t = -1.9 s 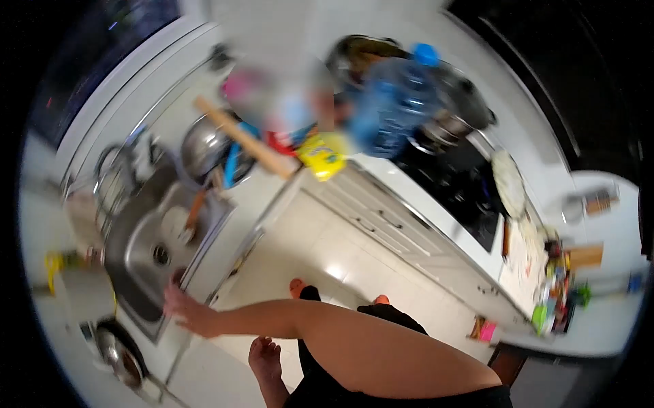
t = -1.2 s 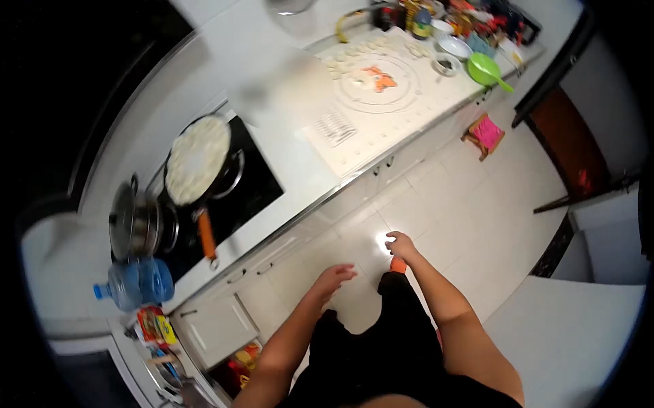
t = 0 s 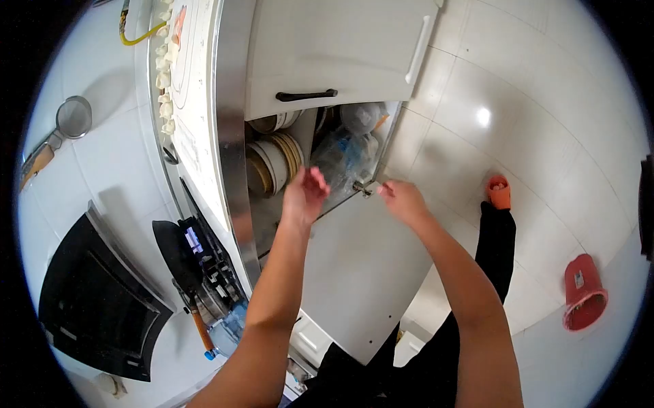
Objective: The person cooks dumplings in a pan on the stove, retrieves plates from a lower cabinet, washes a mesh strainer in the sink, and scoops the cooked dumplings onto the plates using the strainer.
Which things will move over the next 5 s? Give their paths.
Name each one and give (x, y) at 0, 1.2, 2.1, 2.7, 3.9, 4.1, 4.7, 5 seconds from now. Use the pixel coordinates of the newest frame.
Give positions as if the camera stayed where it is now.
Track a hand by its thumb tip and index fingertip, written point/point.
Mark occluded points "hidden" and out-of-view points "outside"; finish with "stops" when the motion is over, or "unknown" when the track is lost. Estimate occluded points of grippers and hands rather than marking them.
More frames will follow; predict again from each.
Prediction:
left hand: (302, 165)/(319, 172) (268, 187)/(281, 181) (269, 139)/(285, 136) (270, 179)/(282, 175) (274, 121)/(283, 121) (272, 123)/(280, 125) (246, 90)/(254, 94) (246, 107)/(254, 110)
right hand: (379, 188)/(387, 193) (398, 200)/(401, 202) (386, 199)/(390, 199) (375, 202)/(380, 202) (379, 196)/(384, 198) (381, 197)/(385, 198) (385, 193)/(387, 193) (386, 194)/(389, 193)

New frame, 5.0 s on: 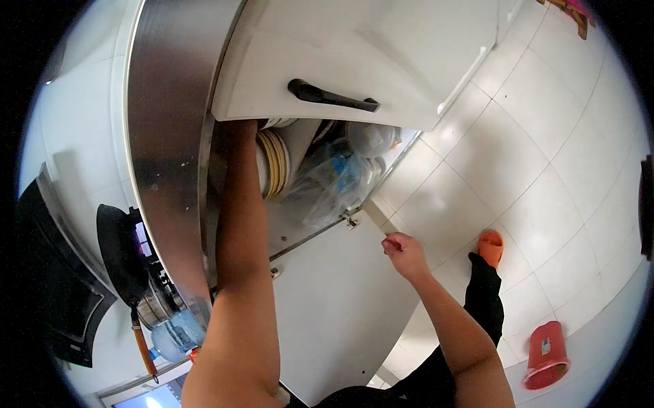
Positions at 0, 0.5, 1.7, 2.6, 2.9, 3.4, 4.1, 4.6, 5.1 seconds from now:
large white bowl: (259, 120) (259, 120) (259, 120) (238, 130) (281, 193) outside (125, 214) (118, 204) (122, 204)
amber glass dish: hidden hidden (219, 177) (221, 197) (221, 197) hidden hidden hidden hidden
left hand: (233, 89)/(243, 95) (229, 88)/(237, 93) (216, 203)/(222, 199) (244, 147)/(257, 151) (289, 243)/(298, 249) outside (141, 257)/(149, 264) (120, 245)/(130, 249) (116, 334)/(124, 339)
right hand: (384, 244)/(385, 243) (380, 242)/(382, 243) (364, 246)/(369, 247) (363, 248)/(366, 249) (381, 266)/(384, 265) outside unknown

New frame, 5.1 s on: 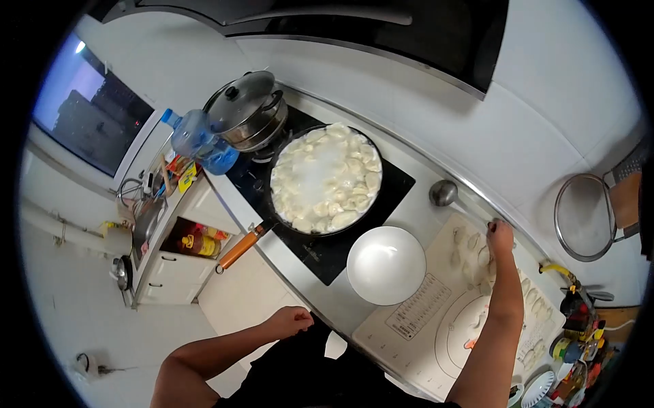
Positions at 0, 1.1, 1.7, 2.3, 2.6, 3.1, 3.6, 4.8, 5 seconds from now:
metal ladle with wooden handle: (468, 208) (271, 207) (258, 215) (278, 279) (323, 305) (348, 309) (268, 242) (258, 242) (274, 274)
left hand: (312, 322)/(310, 325) (197, 259)/(197, 261) (192, 245)/(191, 247) (204, 242)/(204, 244) (212, 252)/(212, 255) (215, 246)/(215, 250) (205, 219)/(205, 232) stops
right hand: (491, 229)/(495, 227) (306, 227)/(299, 239) (304, 251)/(291, 254) (325, 325)/(309, 320) (354, 339)/(338, 334) (355, 334)/(348, 335) (298, 282)/(297, 280) (305, 279)/(293, 277) (326, 320)/(310, 312)

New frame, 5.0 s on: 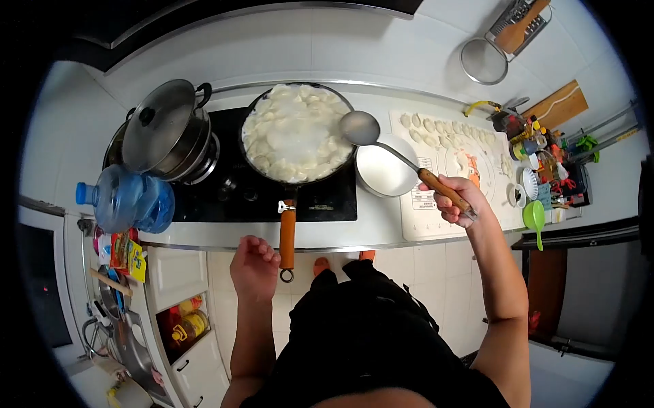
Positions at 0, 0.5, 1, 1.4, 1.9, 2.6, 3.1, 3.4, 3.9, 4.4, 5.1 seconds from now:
metal ladle with wooden handle: (405, 161) (421, 186) (409, 163) (335, 151) (337, 152) (423, 173) (433, 183) (417, 167) (337, 153) (336, 153) (414, 169)
left hand: (243, 237)/(253, 244) (268, 229)/(280, 235) (267, 230)/(280, 238) (263, 240)/(275, 249) (260, 241)/(270, 251) (280, 229)/(291, 238) (297, 229)/(310, 239) (294, 232)/(305, 242) (283, 243)/(293, 252) (281, 242)/(292, 252) unknown
right hand: (440, 175)/(423, 188) (439, 207)/(430, 214) (429, 200)/(428, 203) (356, 163)/(357, 177) (369, 156)/(355, 172) (456, 189)/(439, 199) (445, 214)/(440, 217) (435, 204)/(439, 204) (361, 156)/(357, 172) (369, 156)/(359, 172) (450, 183)/(433, 195)

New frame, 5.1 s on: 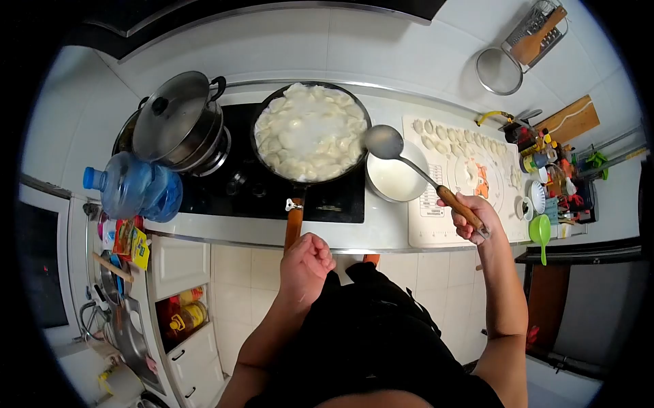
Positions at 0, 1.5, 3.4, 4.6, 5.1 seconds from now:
metal ladle with wooden handle: (424, 175) (346, 145) (348, 148) (447, 184) (336, 155)
right hand: (459, 192)/(442, 202) (368, 149)/(364, 164) (380, 153)/(365, 167) (451, 228)/(456, 221) (364, 172)/(362, 190)

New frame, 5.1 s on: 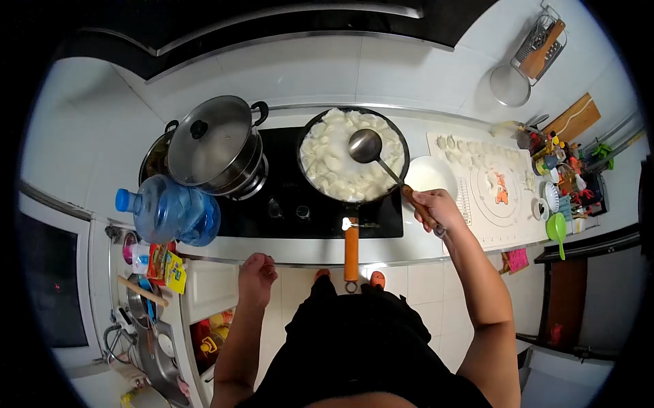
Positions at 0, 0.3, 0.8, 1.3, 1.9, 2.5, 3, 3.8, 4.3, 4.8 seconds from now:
metal ladle with wooden handle: (392, 176) (377, 174) (381, 174) (409, 183) (466, 206) (475, 195) (436, 169) (416, 158) (459, 167) (477, 197)
left hand: (257, 256)/(262, 259) (260, 252)/(262, 256) (276, 227)/(278, 231) (283, 222)/(285, 224) (285, 215)/(291, 221) (441, 243)/(443, 250) (453, 235)/(458, 239) (419, 254)/(427, 258) (419, 254)/(425, 257) (430, 253)/(435, 257)
right hand: (417, 191)/(417, 206) (396, 188)/(392, 202) (408, 189)/(392, 197) (440, 201)/(419, 209) (481, 224)/(473, 232) (489, 232)/(492, 217) (454, 186)/(452, 197) (442, 159)/(435, 172) (491, 174)/(479, 187) (496, 210)/(492, 221)

